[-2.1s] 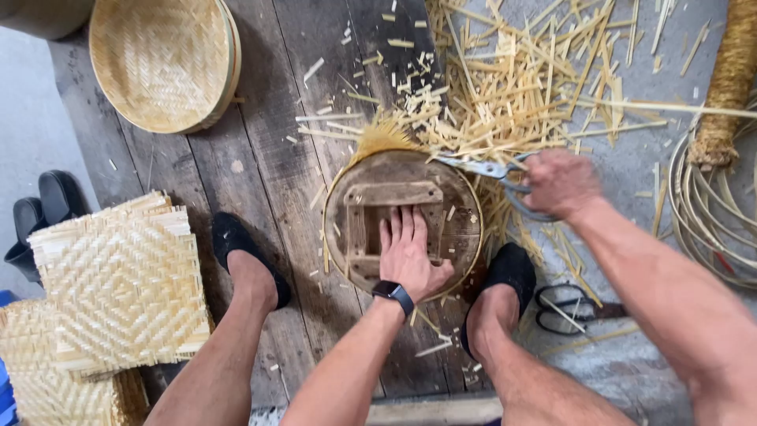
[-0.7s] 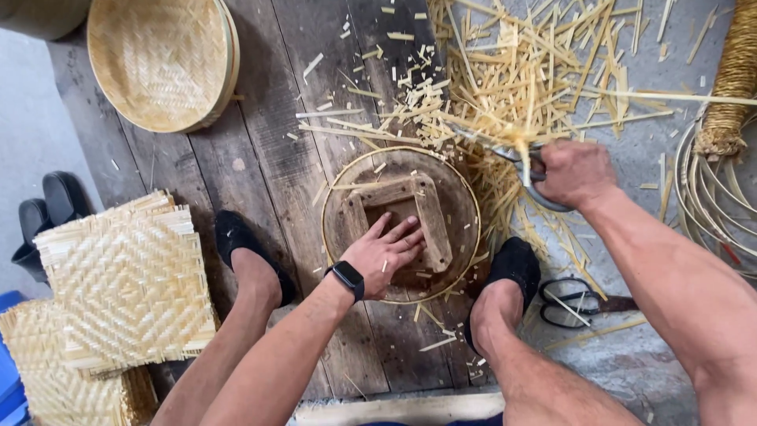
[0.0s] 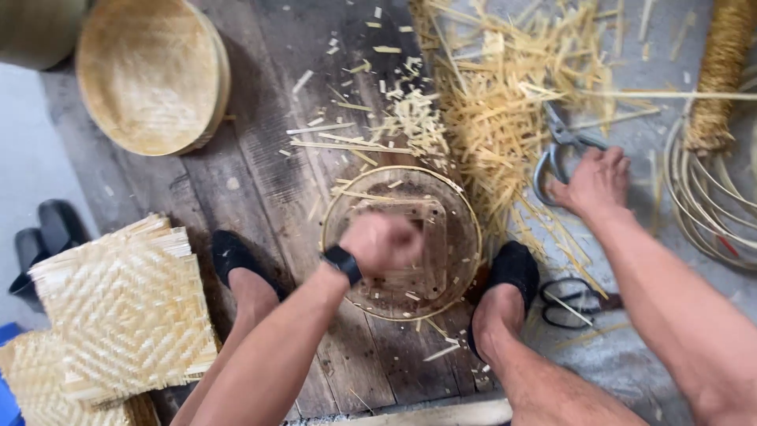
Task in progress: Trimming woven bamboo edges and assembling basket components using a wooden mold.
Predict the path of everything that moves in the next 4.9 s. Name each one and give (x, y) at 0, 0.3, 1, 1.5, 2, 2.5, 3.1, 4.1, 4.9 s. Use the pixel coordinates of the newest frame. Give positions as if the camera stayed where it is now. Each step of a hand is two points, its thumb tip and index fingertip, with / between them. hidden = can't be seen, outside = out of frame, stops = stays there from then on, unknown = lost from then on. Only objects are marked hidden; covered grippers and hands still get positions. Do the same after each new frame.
gray metal scissors: (561, 142) (587, 157) stops
round woven bamboo basket: (402, 244) (419, 252) (409, 251) (409, 256) (402, 250) (405, 251) (379, 361) (325, 294) (399, 232)
left hand: (412, 241)/(410, 246) (452, 176)/(441, 174) (364, 185)/(360, 180) (340, 234)/(338, 236) (370, 310)/(360, 295) (403, 309)/(394, 306) (382, 320)/(358, 283) (236, 204)/(252, 201) (434, 305)/(440, 281)
right hand: (551, 182)/(597, 154) (484, 238)/(492, 231) (480, 258)/(487, 253) (480, 261)/(488, 258) (487, 246)/(493, 234) (490, 258)/(497, 250) (459, 237)/(426, 217) (517, 241)/(474, 240) (529, 253)/(514, 254)

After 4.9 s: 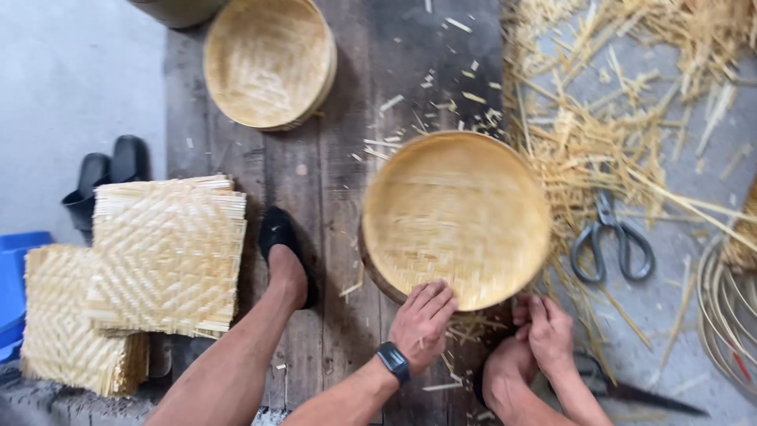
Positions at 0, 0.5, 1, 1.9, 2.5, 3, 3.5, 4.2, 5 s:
round woven bamboo basket: (455, 220) (383, 135) (186, 27) (243, 89) stops
woven bamboo mat: (168, 257) (168, 257) (168, 257) (169, 256) (247, 152) (441, 236) (430, 226) (418, 220) (406, 198)
left hand: (442, 314)/(453, 294) (354, 213)/(359, 213) (268, 113)/(275, 99) (245, 270)/(194, 254) (306, 264)/(298, 236) (371, 239)/(349, 233) (362, 239)/(359, 249) (359, 235)/(347, 236) (355, 210)/(336, 217)
right hand: (531, 295)/(517, 295) (541, 290)/(530, 296) (556, 300)/(547, 304) (556, 291)/(548, 294) (563, 247)/(535, 244) (503, 245)/(523, 238) (431, 271)/(431, 232) (433, 271)/(431, 231) outside

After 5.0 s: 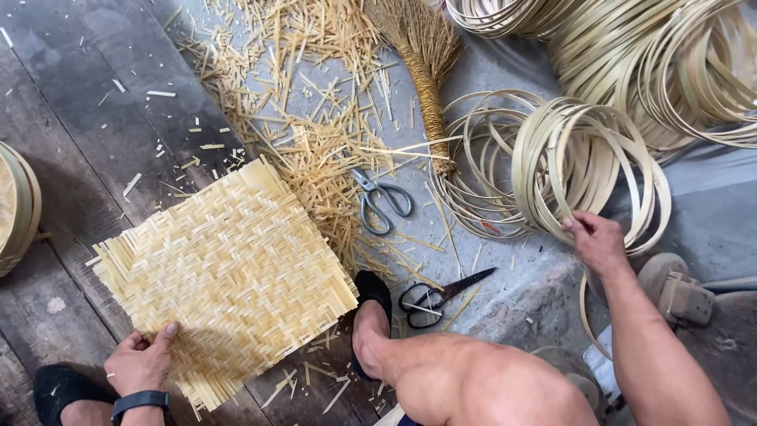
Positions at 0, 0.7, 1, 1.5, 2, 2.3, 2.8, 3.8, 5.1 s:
woven bamboo mat: (225, 282) (231, 303) (231, 303) (231, 303) (231, 303) (231, 303) (231, 303) (221, 267) (257, 273)
bamboo hoop: (603, 178) (608, 146) (241, 246) (242, 323) (253, 292) (261, 280) (265, 273) (260, 272) (264, 278)
left hand: (175, 326)/(156, 347) (174, 294)/(128, 286) (51, 329)/(113, 310) (94, 372)/(130, 382) (168, 342)/(166, 337) (197, 333)/(178, 321) (203, 325)/(195, 318) (226, 216)/(210, 196) (222, 217)/(230, 228)
right hand: (566, 222)/(563, 218) (480, 227)/(483, 221) (360, 327)/(362, 304) (334, 215)/(316, 242) (319, 244)/(313, 226) (324, 243)/(316, 222) (324, 232)/(327, 226) (267, 369)/(245, 326) (288, 196)/(302, 221)

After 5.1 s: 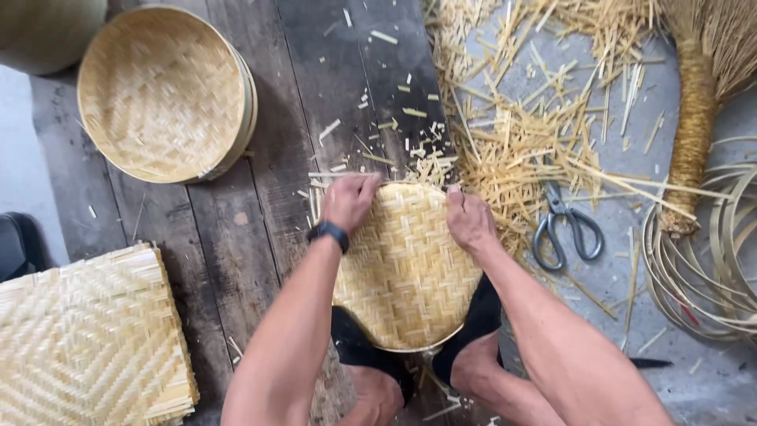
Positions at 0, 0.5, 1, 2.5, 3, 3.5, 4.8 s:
gray metal scissors: (559, 218) (559, 218) (559, 218) (559, 218) (559, 218) (586, 295) (466, 215)
round wooden mold: hidden hidden hidden (393, 263) (378, 258) (382, 249) (375, 246)
woven bamboo mat: (406, 263) (407, 259) (391, 247) (395, 270) (381, 262) (385, 254) (377, 251)
bamboo hoop: (406, 270) (406, 270) (392, 255) (394, 275) (377, 267) (384, 256) (372, 252)
left hand: (380, 182)/(379, 194) (326, 203)/(328, 202) (299, 248)/(302, 252) (369, 275)/(331, 239) (419, 232)/(362, 203) (408, 297)/(425, 229) (392, 289)/(409, 235)
right hand: (455, 186)/(454, 216) (502, 212)/(491, 214) (477, 212)/(479, 223) (399, 244)/(392, 197) (547, 259)/(564, 235) (582, 326)/(585, 314) (478, 230)/(501, 234)

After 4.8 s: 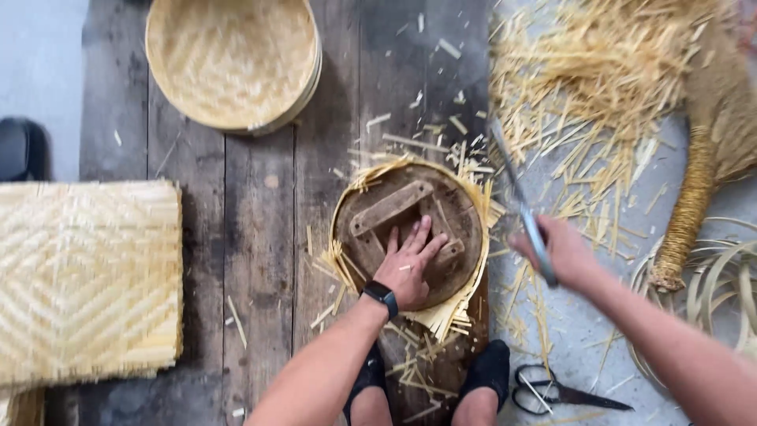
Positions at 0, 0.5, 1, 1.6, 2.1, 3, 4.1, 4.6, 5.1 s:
gray metal scissors: (528, 219) (503, 263) (507, 247) (493, 218) (487, 227) (504, 227) (496, 202) (504, 219) (505, 217)
round wooden mold: (407, 237) (405, 234) (408, 241) (404, 242) (399, 237) (405, 240) (413, 240) (408, 253) (407, 245)
left hand: (416, 281)/(444, 231) (417, 280)/(446, 234) (408, 281)/(448, 241) (407, 290)/(449, 250) (398, 289)/(434, 262) (423, 298)/(409, 278) (387, 262)/(359, 210) (380, 260)/(373, 199) (441, 288)/(427, 234)
right hand: (511, 237)/(529, 244) (498, 280)/(516, 287) (507, 263)/(528, 258) (503, 240)/(527, 220) (507, 244)/(520, 243) (520, 245)/(530, 241) (514, 226)/(523, 219) (523, 238)/(531, 238) (515, 233)/(529, 234)

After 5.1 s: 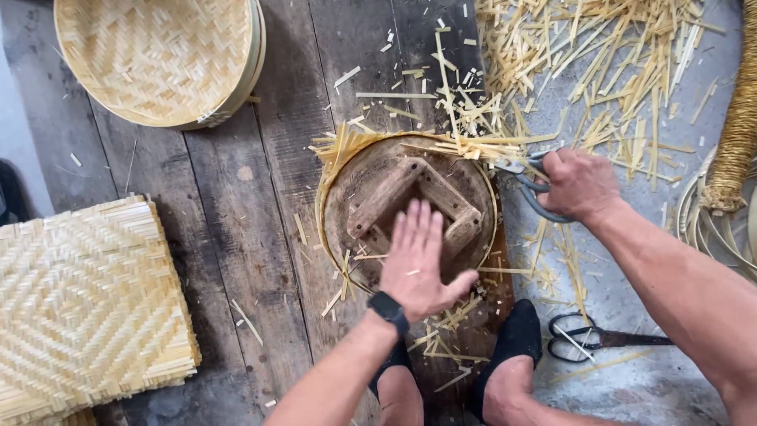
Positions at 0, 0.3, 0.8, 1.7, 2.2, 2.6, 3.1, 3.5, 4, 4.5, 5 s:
gray metal scissors: (525, 172) (509, 166) (530, 157) (528, 167) (532, 174) (525, 163) (525, 174) (590, 175) (598, 168) stops
round wooden mold: (409, 213) (412, 213) (415, 205) (420, 213) (426, 222) (425, 223) (427, 239) (441, 227) stops
woven bamboo mat: (408, 213) (412, 212) (415, 205) (419, 214) (424, 222) (424, 224) (426, 240) (431, 240) (448, 224) (449, 219) (433, 222)
bamboo hoop: (408, 213) (412, 213) (415, 206) (419, 214) (424, 222) (424, 224) (426, 240) (431, 240) (445, 221) (449, 219) (433, 222)
left hand: (451, 256)/(431, 199) (419, 277)/(444, 228) (405, 268)/(433, 243) (442, 284)/(416, 256) (421, 276)/(405, 265) (405, 247)/(366, 193) (399, 254)/(388, 186) (421, 193)/(411, 163) (513, 165)/(493, 149) (440, 128)/(412, 151) (385, 159)/(372, 164)
right hand: (538, 176)/(555, 175) (527, 169)/(543, 165) (558, 167)/(568, 163) (540, 176)/(555, 169) (553, 184)/(563, 173) (548, 173)/(557, 161) (540, 177)/(557, 179) (581, 215)/(629, 188) (518, 234)/(519, 231) (601, 214)/(590, 207) (498, 268)/(495, 268)

